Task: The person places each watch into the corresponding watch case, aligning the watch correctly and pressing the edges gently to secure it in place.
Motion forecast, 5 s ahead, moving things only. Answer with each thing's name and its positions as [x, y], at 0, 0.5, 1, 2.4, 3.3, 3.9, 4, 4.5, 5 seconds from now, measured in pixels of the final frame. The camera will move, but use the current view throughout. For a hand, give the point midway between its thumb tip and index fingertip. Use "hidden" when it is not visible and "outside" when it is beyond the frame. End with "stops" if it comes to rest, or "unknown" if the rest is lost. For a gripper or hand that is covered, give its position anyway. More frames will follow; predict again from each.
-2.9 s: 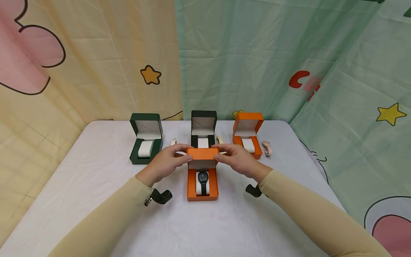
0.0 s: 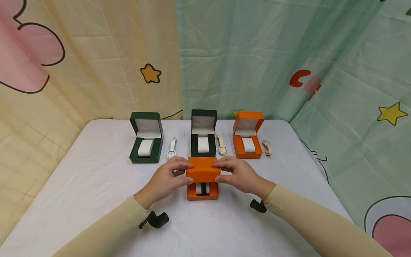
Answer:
left hand: [191, 174] [192, 182] [193, 187] [192, 192] [175, 171] [148, 150] [145, 149] [140, 147] [140, 147]
right hand: [212, 174] [211, 182] [212, 187] [212, 190] [213, 171] [198, 148] [195, 146] [182, 141] [172, 144]

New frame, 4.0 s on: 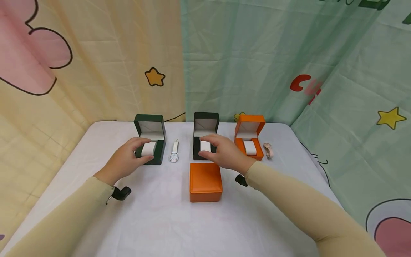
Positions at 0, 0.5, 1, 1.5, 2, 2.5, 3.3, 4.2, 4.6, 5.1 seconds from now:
right hand: [198, 147] [185, 142] [175, 146] [174, 151] [173, 152] [174, 153] [171, 159] [169, 160] [170, 156] [172, 149]

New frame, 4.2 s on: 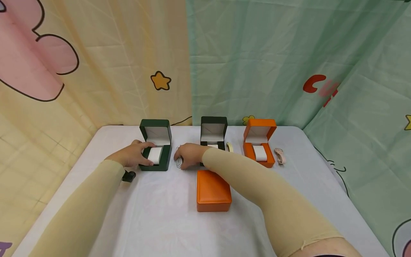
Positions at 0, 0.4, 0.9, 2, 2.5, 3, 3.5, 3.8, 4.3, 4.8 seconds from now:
white wristwatch: [179, 162] [180, 160] [183, 152] [195, 148] [204, 149] [212, 148] [219, 149] stops
white watch cushion: [155, 155] [155, 155] [155, 154] [157, 150] [175, 147] [187, 147] [198, 148] [202, 150] [205, 153] [207, 153]
left hand: [152, 156] [153, 156] [152, 156] [153, 153] [171, 149] [184, 147] [194, 150] [198, 152] [202, 155] [203, 154]
right hand: [176, 165] [177, 161] [179, 155] [190, 149] [199, 151] [208, 151] [213, 151] stops

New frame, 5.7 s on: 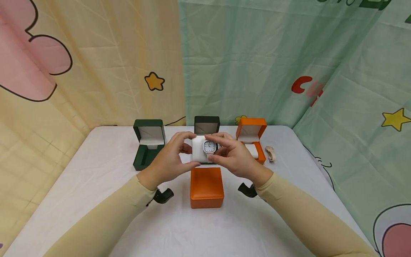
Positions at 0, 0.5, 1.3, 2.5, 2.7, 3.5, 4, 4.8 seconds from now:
white wristwatch: [209, 147] [211, 147] [207, 151] [206, 150] [206, 151] [204, 151] stops
right hand: [205, 148] [206, 146] [205, 150] [204, 151] [205, 152] [203, 152] [201, 152] [198, 152]

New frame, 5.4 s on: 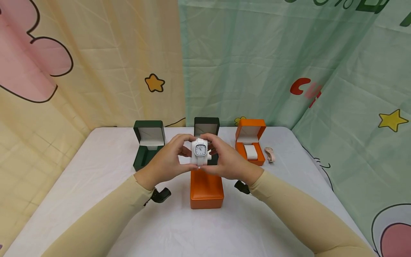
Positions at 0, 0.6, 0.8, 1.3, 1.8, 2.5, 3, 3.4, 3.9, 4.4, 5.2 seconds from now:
white wristwatch: [200, 151] [201, 151] [201, 151] [201, 152] [200, 152] [199, 152] [198, 152] [194, 151] [181, 148] [163, 144] [146, 143]
white watch cushion: [200, 153] [199, 153] [199, 153] [199, 153] [198, 153] [197, 153] [196, 153] [193, 152] [180, 149] [163, 147] [146, 146]
left hand: [195, 155] [195, 154] [195, 154] [195, 155] [194, 155] [193, 155] [192, 155] [188, 154] [175, 151] [158, 147] [141, 146]
right hand: [198, 153] [198, 154] [197, 154] [197, 154] [197, 154] [195, 154] [194, 154] [192, 153] [183, 150] [165, 147] [148, 147]

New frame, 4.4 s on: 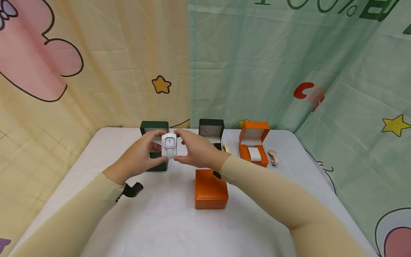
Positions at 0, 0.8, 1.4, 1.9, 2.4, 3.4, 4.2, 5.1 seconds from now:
white wristwatch: [170, 144] [153, 142] [151, 146] [153, 149] [153, 151] [154, 153] stops
white watch cushion: [169, 146] [152, 145] [150, 148] [152, 151] [153, 153] [153, 155] stops
left hand: [165, 147] [147, 145] [147, 149] [148, 152] [149, 154] [150, 156] stops
right hand: [172, 147] [154, 147] [154, 152] [156, 155] [157, 157] [158, 159] stops

